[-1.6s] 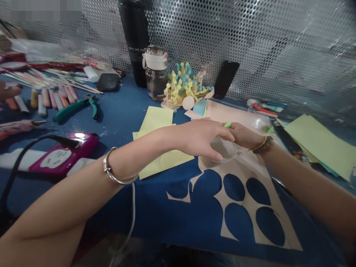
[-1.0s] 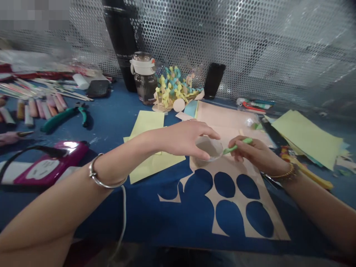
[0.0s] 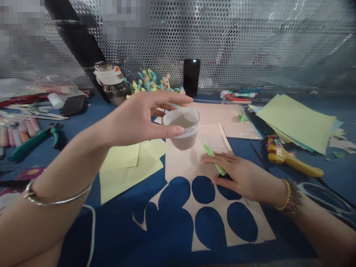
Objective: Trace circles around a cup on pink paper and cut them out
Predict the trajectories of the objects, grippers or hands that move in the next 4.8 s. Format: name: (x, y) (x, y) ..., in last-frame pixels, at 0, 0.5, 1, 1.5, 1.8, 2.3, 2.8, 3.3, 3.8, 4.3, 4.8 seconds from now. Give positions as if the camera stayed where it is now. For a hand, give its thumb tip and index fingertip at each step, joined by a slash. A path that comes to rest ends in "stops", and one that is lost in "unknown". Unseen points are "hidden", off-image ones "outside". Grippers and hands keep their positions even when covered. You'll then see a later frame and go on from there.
small white plastic cup: (182, 128) (198, 148) (200, 157) (201, 157) (199, 159) stops
green pen: (214, 159) (227, 155) (226, 155) (225, 155) (223, 154) (223, 154) (286, 172) (214, 190) (197, 189) (209, 192) (221, 171)
left hand: (184, 130)/(193, 101) (204, 153)/(212, 129) (207, 168)/(216, 144) (206, 168)/(216, 141) (204, 172)/(211, 146) (204, 171)/(210, 147) (201, 171)/(208, 145) (199, 171)/(212, 148) (198, 171)/(210, 153) (198, 171)/(211, 152) (198, 170)/(210, 149)
right hand: (214, 180)/(201, 160) (219, 157)/(212, 152) (217, 157)/(212, 150) (217, 158)/(212, 151) (217, 159)/(211, 152) (216, 158)/(210, 152) (272, 176)/(262, 169) (213, 196)/(205, 189) (196, 196)/(189, 189) (207, 198)/(202, 191) (219, 173)/(216, 171)

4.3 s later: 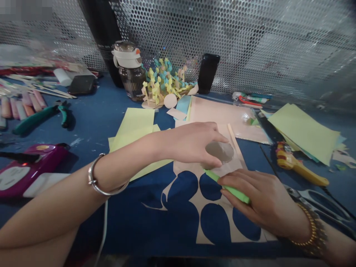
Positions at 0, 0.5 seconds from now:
green pen: (227, 187) (239, 168)
right hand: (224, 192)/(219, 185) (237, 170)/(232, 168)

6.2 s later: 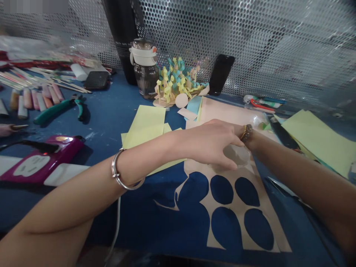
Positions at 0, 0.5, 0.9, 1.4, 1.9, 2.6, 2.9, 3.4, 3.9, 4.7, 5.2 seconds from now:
small white plastic cup: (236, 156) (235, 157) (236, 158) (235, 157) (236, 152) (248, 143) (258, 159) (254, 161) stops
green pen: hidden hidden (249, 136) (262, 163) (317, 211) (307, 255) (324, 225) (316, 225) (315, 227) (247, 195) (242, 191)
pink paper sheet with circular holes: (224, 176) (224, 176) (224, 176) (224, 176) (224, 176) (211, 173) stops
left hand: (237, 166)/(250, 152) (236, 166)/(250, 154) (240, 167)/(248, 153) (245, 169)/(248, 148) (246, 164)/(250, 142) (259, 154)/(263, 127) (272, 177)/(271, 148) (270, 172)/(268, 152) (271, 174)/(267, 153) (267, 175)/(263, 154) (266, 176)/(262, 155)

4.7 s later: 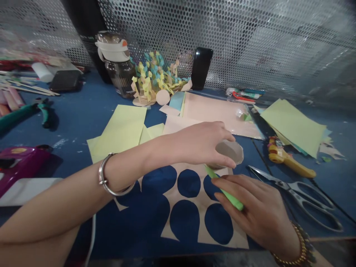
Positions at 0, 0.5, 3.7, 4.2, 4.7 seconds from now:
green pen: (224, 188) (220, 184) (184, 126) (189, 126) (194, 125)
right hand: (219, 194)/(213, 184) (216, 193)/(210, 182) (191, 133)/(188, 138) unknown

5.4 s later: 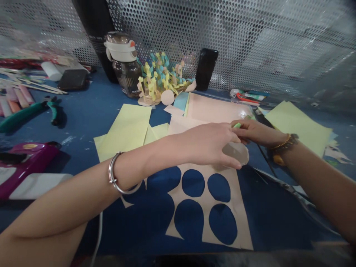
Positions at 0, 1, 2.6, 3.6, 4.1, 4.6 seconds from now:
small white plastic cup: (235, 154) (235, 155) (203, 141) (201, 147) stops
green pen: (236, 126) (264, 194) (290, 166) (277, 165) (275, 165) (230, 193)
left hand: (247, 168)/(244, 148) (252, 167)/(248, 146) (211, 153)/(214, 131) (212, 156)/(212, 136) (213, 159)/(210, 138) (210, 157)/(208, 143)
right hand: (229, 132)/(226, 135) (265, 203)/(258, 192) (284, 175)/(297, 165) (275, 171)/(280, 161) (273, 170)/(278, 162) (227, 199)/(223, 197)

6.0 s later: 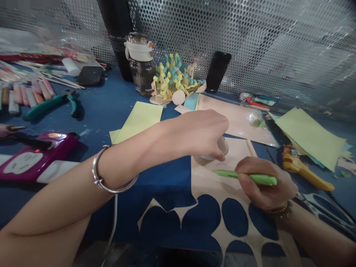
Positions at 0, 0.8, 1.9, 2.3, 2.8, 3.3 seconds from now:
green pen: (245, 177) (239, 176) (217, 180) (231, 164) (238, 146) (234, 131)
left hand: (226, 157)/(213, 145) (226, 156)/(217, 152) (224, 157)/(217, 154) (220, 155)/(217, 156) (228, 156)/(215, 153) (228, 157)/(218, 151)
right hand: (237, 174)/(238, 177) (233, 174)/(234, 177) (216, 187)/(212, 182) (231, 167)/(228, 164) (231, 150)/(229, 150) (226, 137)/(225, 141)

